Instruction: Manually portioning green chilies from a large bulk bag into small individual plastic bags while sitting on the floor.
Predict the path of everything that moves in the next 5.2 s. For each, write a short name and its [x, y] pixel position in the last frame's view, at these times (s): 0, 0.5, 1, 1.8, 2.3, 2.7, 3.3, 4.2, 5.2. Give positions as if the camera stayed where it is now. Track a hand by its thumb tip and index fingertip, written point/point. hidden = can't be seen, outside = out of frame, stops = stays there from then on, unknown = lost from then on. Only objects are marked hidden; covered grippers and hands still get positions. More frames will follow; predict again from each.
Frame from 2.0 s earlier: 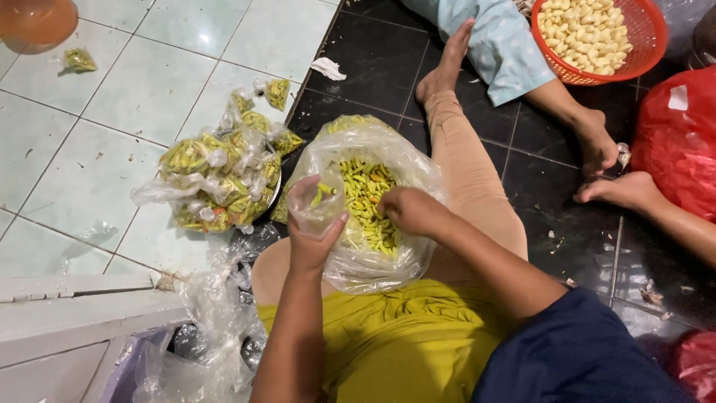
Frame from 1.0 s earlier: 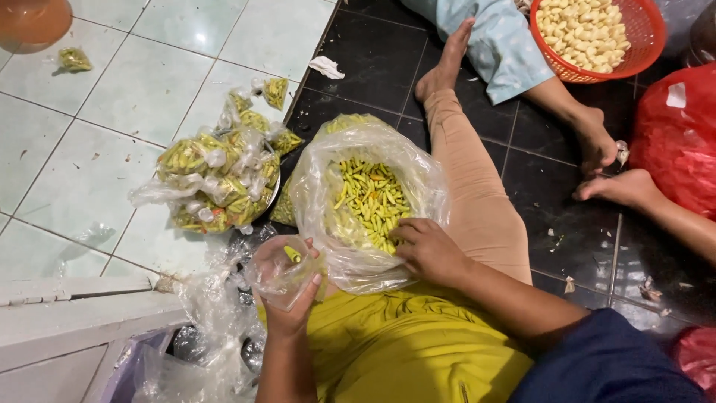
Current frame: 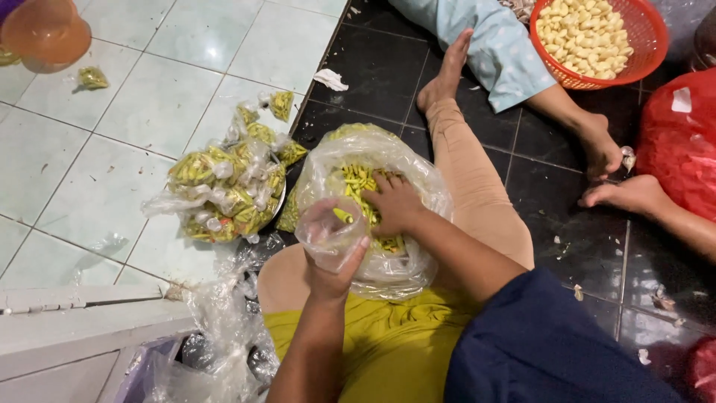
small clear plastic chili bag: [332, 231] [327, 220] [369, 202] [364, 206] [362, 207] [376, 204] [374, 217] [438, 310] [396, 247]
left hand: [367, 240]/[327, 205] [364, 230]/[322, 195] [398, 216]/[367, 183] [394, 219]/[361, 185] [388, 223]/[356, 189] [376, 233]/[356, 179] [397, 252]/[384, 247] [444, 308]/[446, 314] [387, 243]/[387, 245]
right hand: [372, 233]/[364, 195] [402, 206]/[399, 187] [367, 180]/[361, 153] [359, 189]/[357, 184] [401, 202]/[390, 190] [385, 210]/[373, 200] [407, 239]/[381, 199] [529, 187]/[521, 192] [400, 290]/[398, 308]

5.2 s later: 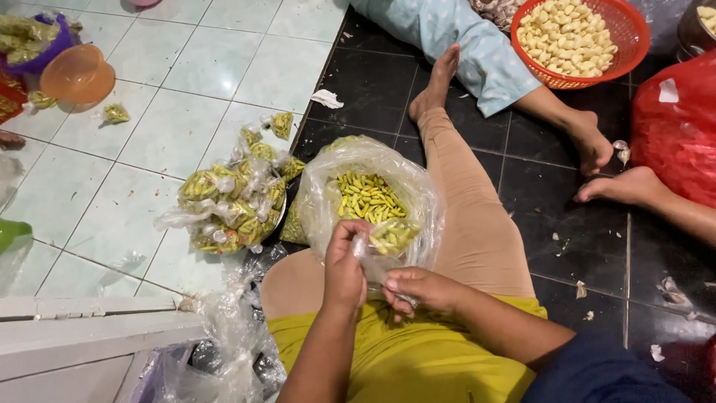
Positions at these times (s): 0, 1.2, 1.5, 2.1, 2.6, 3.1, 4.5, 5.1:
large clear bulk bag of green chilies: [370, 206] [370, 206] [370, 206] [370, 206] [370, 206] [370, 206] [364, 203] [353, 200]
small clear plastic chili bag: [386, 244] [399, 249] [398, 259] [279, 139] [273, 132] stops
left hand: [366, 233]/[366, 234] [395, 249]/[390, 254] [399, 263]/[393, 269] [290, 135]/[277, 128] [282, 187]/[276, 166] [206, 301]/[199, 296] [334, 251]/[342, 243] [325, 268]/[307, 230]
right hand: [389, 282]/[389, 300] [399, 241]/[406, 243] [393, 245]/[398, 244] [467, 207]/[446, 212] [462, 205]/[444, 212] [481, 221]/[456, 225] [705, 259]/[659, 248] outside/[706, 271]

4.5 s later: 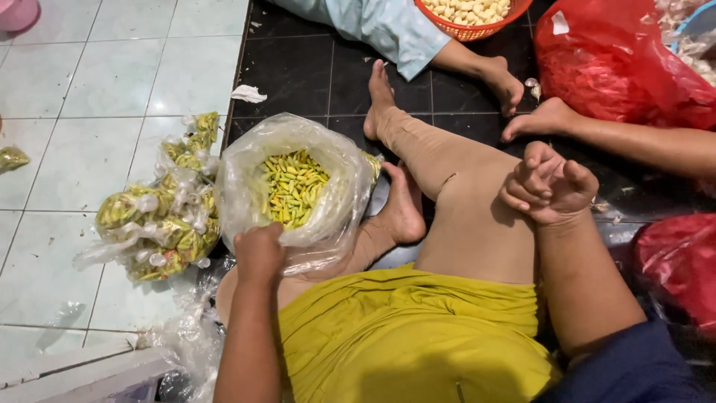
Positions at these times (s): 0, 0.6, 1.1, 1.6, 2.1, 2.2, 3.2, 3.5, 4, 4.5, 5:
large clear bulk bag of green chilies: [295, 193] [281, 191] [296, 181] [279, 188] [284, 186] [277, 182] [278, 188] stops
bundle of empty clear plastic bags: [192, 341] [192, 341] [192, 341] [192, 341] [192, 341] [192, 341] [192, 341] [192, 341] [223, 350] [219, 340] [193, 326]
left hand: [274, 246]/[281, 236] [267, 264]/[239, 231] [225, 257]/[215, 252] [310, 247]/[292, 239] [264, 217]/[248, 212] [247, 207]/[211, 204] [215, 208]/[224, 212] [223, 214]/[209, 213] [206, 304]/[172, 301] [165, 325]/[152, 321] [192, 294]/[190, 283]
right hand: [571, 167]/[535, 166] [611, 175]/[570, 175] [638, 191]/[591, 192] [658, 184]/[621, 186] [593, 195]/[551, 203] [494, 211]/[463, 217] [327, 129]/[326, 135] [317, 148]/[325, 136] [373, 139]/[371, 134] [367, 143]/[365, 139] [299, 228]/[279, 197]

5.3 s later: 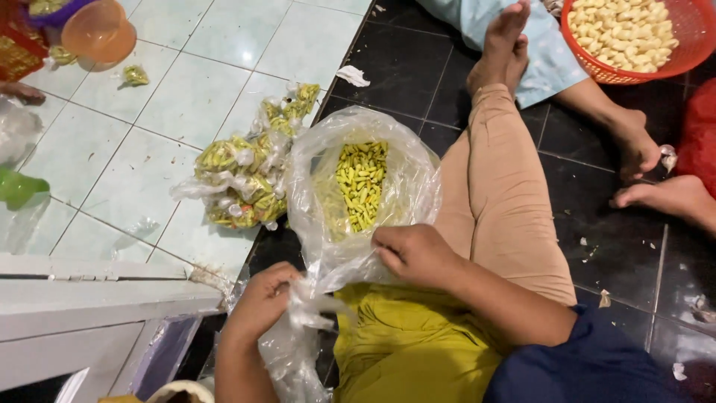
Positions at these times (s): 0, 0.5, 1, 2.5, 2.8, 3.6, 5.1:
small clear plastic chili bag: [341, 260] [445, 185] [377, 263] [399, 256] [392, 264] [383, 250] [396, 247]
bundle of empty clear plastic bags: [293, 336] [290, 327] [265, 314] stops
left hand: [296, 295]/[304, 292] [276, 309]/[251, 278] [373, 243]/[375, 228] [392, 262]/[391, 257] [380, 252]/[380, 253] [357, 241]/[363, 251] [376, 246]/[384, 241]
right hand: [385, 251]/[384, 251] [479, 182]/[478, 191] [401, 248]/[407, 263] [413, 270]/[414, 263] [410, 260]/[405, 261] [398, 277]/[398, 244] [408, 252]/[413, 233]

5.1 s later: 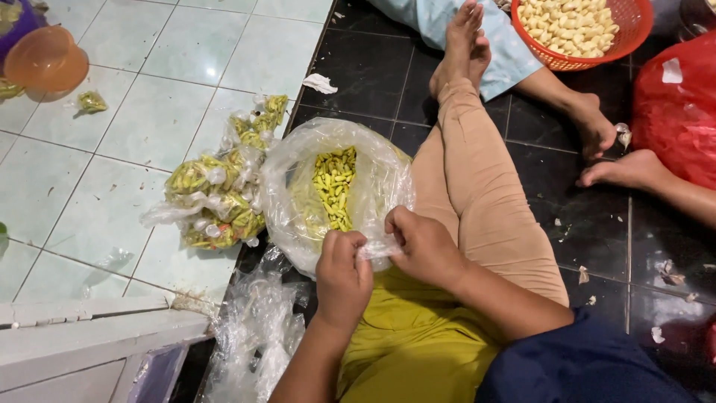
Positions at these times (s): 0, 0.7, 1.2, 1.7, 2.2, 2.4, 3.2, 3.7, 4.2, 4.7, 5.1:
small clear plastic chili bag: [377, 249] [314, 232] [296, 201] [311, 190] [316, 185] [319, 182] [311, 170] [322, 178] [323, 181] [325, 177] [330, 182]
left hand: [357, 249]/[364, 243] [328, 242]/[303, 209] [329, 218]/[286, 172] [340, 194]/[306, 173] [351, 182]/[319, 164] [353, 182]/[321, 161] [340, 186]/[280, 149] [346, 192]/[299, 159] [351, 191]/[311, 162] [351, 197]/[307, 157] [348, 197]/[311, 159]
right hand: [390, 251]/[393, 233] [348, 180]/[340, 191] [349, 202]/[347, 189] [358, 189]/[352, 182] [322, 171]/[311, 168] [318, 163]/[305, 159] [361, 214]/[357, 199] [342, 158]/[336, 142] [323, 171]/[313, 166] [338, 168]/[341, 167] [339, 172]/[341, 165]

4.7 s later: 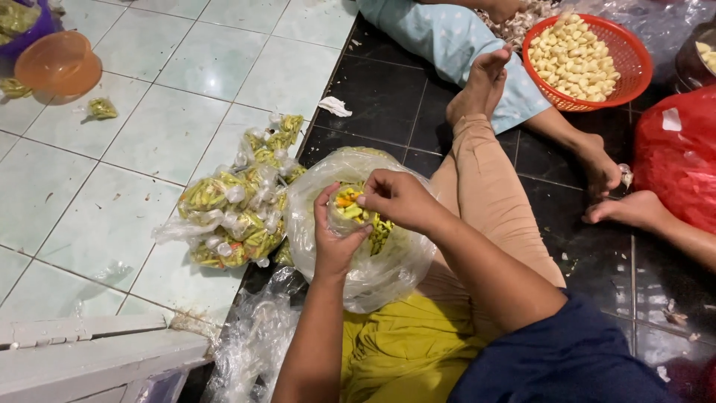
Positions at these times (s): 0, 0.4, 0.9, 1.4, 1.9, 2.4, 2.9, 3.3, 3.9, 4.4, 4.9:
small clear plastic chili bag: [349, 209] [354, 214] [349, 218] [345, 216] [342, 217] [344, 218] [345, 214] [376, 223] [430, 317] [474, 348] [410, 318]
left hand: [374, 231]/[331, 187] [370, 230]/[335, 189] [348, 229]/[329, 231] [333, 213]/[327, 214] [326, 208]/[322, 215] [332, 202]/[334, 207] [322, 207]/[323, 208] [383, 246]/[346, 189] [435, 315]/[449, 315] [464, 343]/[469, 361] [421, 317]/[420, 322]
right hand: [365, 202]/[367, 201] [365, 206]/[367, 199] [363, 210]/[364, 208] [377, 201]/[376, 201] [377, 234]/[370, 231] [360, 203]/[350, 203] [386, 215]/[370, 204] [369, 238]/[371, 228] [516, 251]/[453, 224] [584, 215]/[568, 247] [444, 310]/[451, 305]

